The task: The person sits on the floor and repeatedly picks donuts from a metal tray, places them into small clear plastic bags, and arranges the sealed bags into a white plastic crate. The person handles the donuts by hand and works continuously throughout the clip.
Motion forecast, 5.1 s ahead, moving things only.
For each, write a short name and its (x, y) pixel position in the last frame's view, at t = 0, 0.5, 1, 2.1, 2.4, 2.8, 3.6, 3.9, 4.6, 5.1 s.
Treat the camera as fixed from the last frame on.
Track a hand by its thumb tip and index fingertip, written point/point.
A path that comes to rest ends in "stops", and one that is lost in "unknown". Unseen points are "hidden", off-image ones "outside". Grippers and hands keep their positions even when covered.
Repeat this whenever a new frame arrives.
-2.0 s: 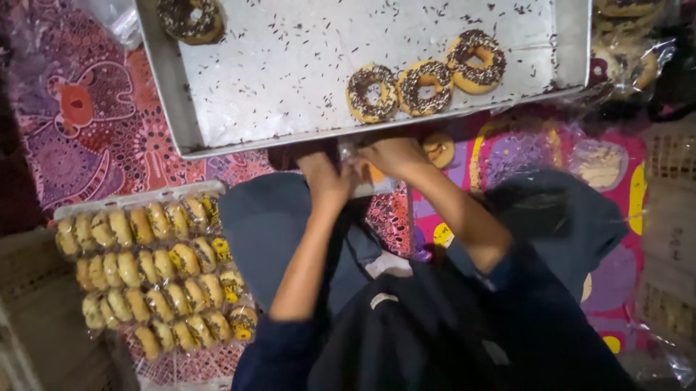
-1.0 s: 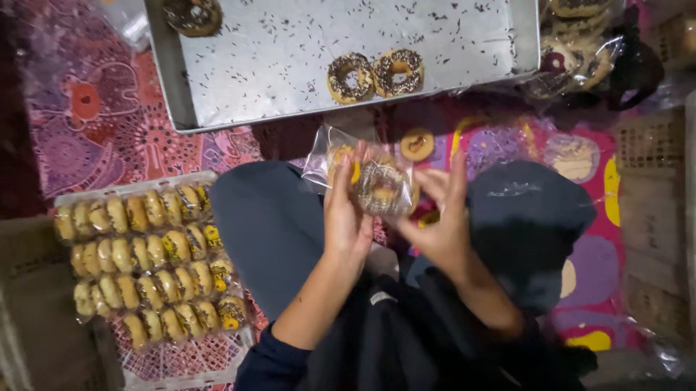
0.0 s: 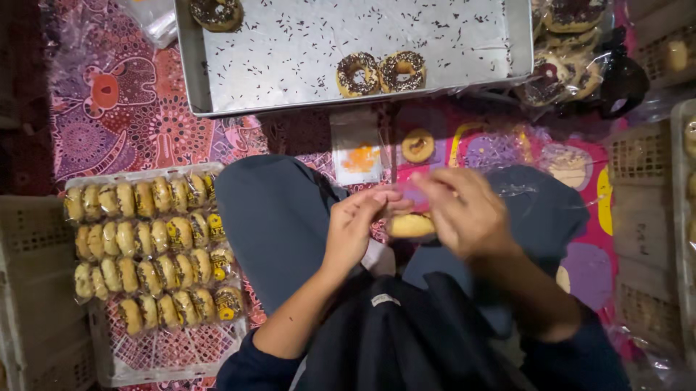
chocolate sprinkle donut: (411, 223) (401, 281) (336, 209) (427, 139) stops
chocolate sprinkle donut: (402, 73) (402, 73) (402, 73) (402, 73) (402, 73) (399, 66) (368, 156) (366, 159) (392, 279) (380, 263)
clear plastic bag with yellow logo: (409, 215) (402, 282) (338, 211) (428, 142) stops
clear plastic bag with yellow logo: (357, 154) (357, 154) (357, 154) (362, 158) (344, 144) (275, 146) (343, 139) (366, 159) (391, 276) (379, 259)
left hand: (385, 201)/(400, 198) (398, 254)/(406, 249) (293, 189)/(304, 185) (354, 159)/(335, 123) (333, 141)/(327, 140) (246, 124)/(269, 114) (349, 141)/(346, 123) (363, 168)/(341, 146) (389, 236)/(397, 228) (405, 263)/(417, 249)
right hand: (431, 206)/(421, 185) (425, 257)/(413, 239) (346, 172)/(334, 180) (340, 133)/(341, 126) (349, 154)/(338, 132) (375, 92)/(339, 26) (377, 177)/(418, 103) (404, 189)/(402, 166) (478, 172)/(481, 154) (475, 202)/(457, 150)

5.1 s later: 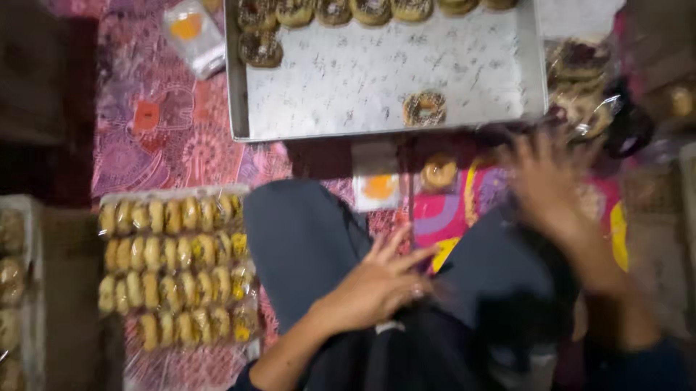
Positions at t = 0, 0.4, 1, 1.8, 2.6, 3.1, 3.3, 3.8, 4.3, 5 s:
bagged plain-side-up donut: hidden hidden hidden (194, 269) (127, 313) (132, 315) stops
chocolate sprinkle donut: (439, 172) (439, 172) (439, 172) (205, 282) (146, 307) (118, 318) stops
chocolate sprinkle donut: (391, 272) (384, 263) (388, 185) (219, 293) (142, 314) (104, 324) stops
clear plastic bag with yellow logo: (439, 172) (439, 172) (439, 172) (212, 279) hidden hidden hidden hidden hidden hidden
clear plastic bag with yellow logo: (389, 267) (381, 257) (387, 182) (212, 296) hidden hidden hidden hidden hidden hidden
clear plastic bag with yellow logo: (376, 182) (376, 182) (376, 182) (376, 182) (376, 182) (376, 182) (376, 182) (368, 170) (373, 176) (321, 167)
left hand: (415, 271)/(428, 257) (352, 221)/(364, 221) (370, 196)/(363, 185) (233, 296)/(167, 270) (123, 306)/(91, 314) (253, 320)/(214, 351) (246, 316)/(200, 342) (341, 172)/(330, 155) (365, 185)/(356, 141) (314, 158)/(327, 152)
right hand: (483, 219)/(467, 168) (391, 217)/(381, 215) (398, 186)/(404, 174) (404, 198)/(397, 178) (421, 181)/(415, 178) (425, 177)/(422, 177) (432, 173)/(429, 172) (399, 172)/(404, 158) (371, 152)/(376, 149) (429, 104)/(423, 75)

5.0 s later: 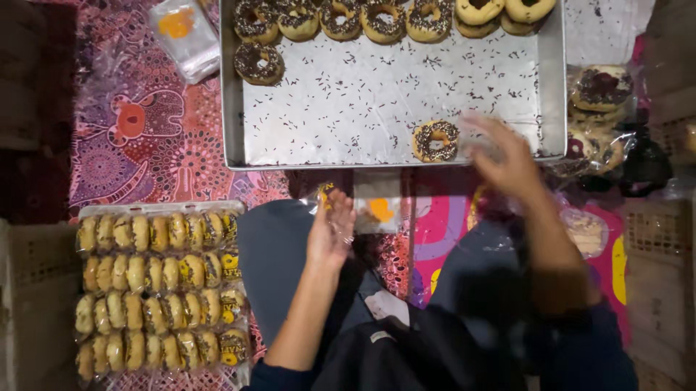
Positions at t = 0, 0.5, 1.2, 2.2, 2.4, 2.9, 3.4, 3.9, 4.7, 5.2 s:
chocolate sprinkle donut: (435, 142) (444, 222) (446, 267) (405, 339) (338, 245) (424, 206) (448, 200) stops
chocolate sprinkle donut: (259, 63) (259, 63) (259, 63) (259, 63) (259, 63) (259, 63) (259, 63) (259, 63) (388, 201) (438, 230)
clear plastic bag with yellow logo: (332, 209) (379, 209) (444, 275) (406, 339) (339, 250) (424, 206) (448, 200) stops
clear plastic bag with yellow logo: (377, 206) (377, 206) (377, 206) (377, 206) (377, 206) (377, 206) (383, 210) (309, 232) (350, 198) (435, 237)
left hand: (325, 200)/(339, 192) (355, 198)/(382, 185) (452, 290)/(420, 236) (385, 290)/(395, 289) (307, 285)/(309, 284) (376, 248)/(364, 218) (375, 217)/(362, 176) (271, 212)/(299, 206) (321, 190)/(331, 170) (421, 226)/(393, 201)
right hand: (456, 163)/(452, 132) (457, 240)/(534, 165) (472, 267)/(464, 259) (407, 309)/(398, 301) (366, 267)/(361, 261) (426, 209)/(433, 201) (365, 182)/(366, 172) (342, 268)/(321, 235) (396, 235)/(448, 176) (472, 268)/(478, 252)

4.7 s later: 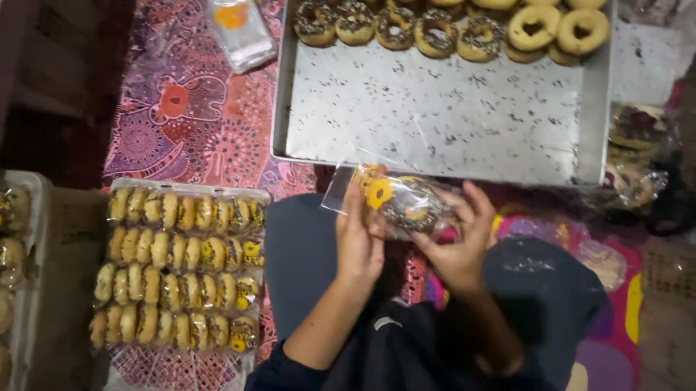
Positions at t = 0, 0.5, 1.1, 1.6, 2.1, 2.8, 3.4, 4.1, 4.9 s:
chocolate sprinkle donut: (413, 206) (456, 235) (459, 362) (407, 345) (316, 281) (459, 221) (461, 214) stops
golden donut with chocolate sprinkles: (533, 27) (533, 27) (533, 27) (533, 27) (533, 27) (533, 27) (533, 27) (524, 131) (442, 289)
clear plastic bag with yellow logo: (381, 198) (459, 245) (469, 382) (411, 350) (316, 284) (459, 221) (461, 214) stops
clear plastic bag with yellow logo: (402, 220) (402, 220) (402, 220) (402, 220) (402, 220) (402, 220) (393, 208) (383, 216) (445, 299)
left hand: (351, 187)/(362, 170) (442, 235)/(416, 208) (460, 367)/(467, 351) (398, 314)/(404, 306) (296, 304)/(297, 303) (389, 225)/(381, 197) (375, 201)/(354, 185) (354, 186)/(378, 180) (435, 283)/(419, 251)
right hand: (417, 240)/(478, 188) (491, 280)/(501, 264) (516, 301)/(524, 271) (418, 336)/(409, 319) (346, 293)/(347, 289) (454, 211)/(467, 209) (398, 225)/(393, 206) (528, 142)/(521, 122) (474, 300)/(464, 293)

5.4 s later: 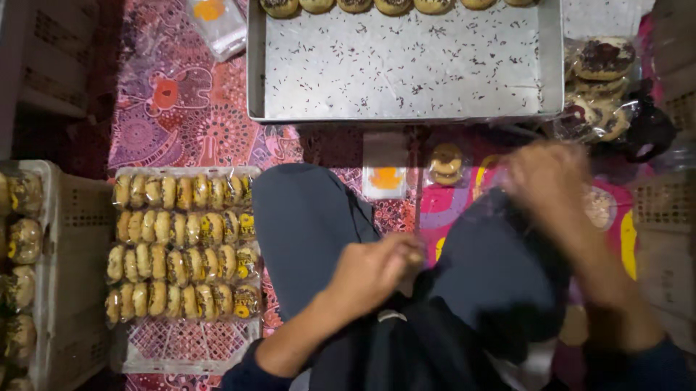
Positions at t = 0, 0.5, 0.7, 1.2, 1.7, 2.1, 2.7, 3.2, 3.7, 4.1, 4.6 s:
chocolate sprinkle donut: hidden hidden hidden hidden (409, 163) (342, 212) (198, 356) (211, 350) (234, 325) (257, 345) (257, 345)
chocolate sprinkle donut: (446, 163) (446, 163) (446, 163) (431, 167) (414, 171) (351, 225) (209, 359) (224, 349) (223, 334) (238, 346) (238, 346)
golden donut with chocolate sprinkles: (411, 261) (387, 260) (321, 191) (443, 162) (419, 180) (358, 235) (219, 359) (240, 348) (218, 341) (221, 353) (221, 353)
clear plastic bag with yellow logo: (411, 261) (386, 255) (319, 192) (444, 161) (422, 177) (355, 237) hidden hidden hidden hidden hidden
left hand: (410, 253)/(420, 248) (361, 218)/(367, 219) (300, 222)/(300, 224) (421, 169)/(418, 162) (429, 181)/(398, 156) (360, 242)/(331, 199) (218, 365)/(165, 352) (232, 365)/(186, 356) (249, 321)/(213, 329) (312, 226)/(287, 205) (389, 190)/(371, 162)
right hand: (474, 200)/(485, 174) (396, 225)/(389, 223) (352, 214)/(350, 207) (446, 167)/(454, 165) (446, 173)/(442, 154) (425, 159)/(416, 163) (413, 200)/(412, 199) (417, 194)/(416, 189) (420, 197)/(419, 192) (480, 185)/(483, 163) (380, 154)/(380, 151)

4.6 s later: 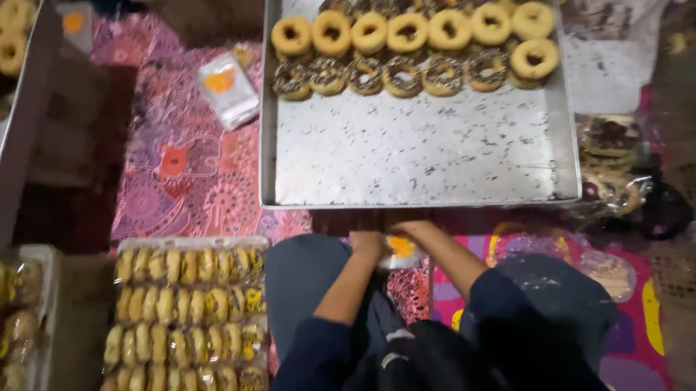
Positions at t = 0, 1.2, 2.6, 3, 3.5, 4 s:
golden donut with chocolate sprinkles: (534, 59) (427, 269) (420, 366) (360, 320) (385, 288) (454, 242)
clear plastic bag with yellow logo: (400, 247) (420, 242) (419, 376) (359, 325) (385, 289) (454, 242)
left hand: (396, 257)/(377, 225) (402, 224)/(410, 199) (411, 370)/(433, 338) (325, 331)/(329, 324) (366, 310)/(361, 301) (384, 258)/(375, 211)
right hand: (387, 218)/(387, 214) (462, 273)/(440, 251) (427, 370)/(422, 359) (377, 295)/(370, 299) (410, 286)/(403, 275) (392, 229)/(398, 219)

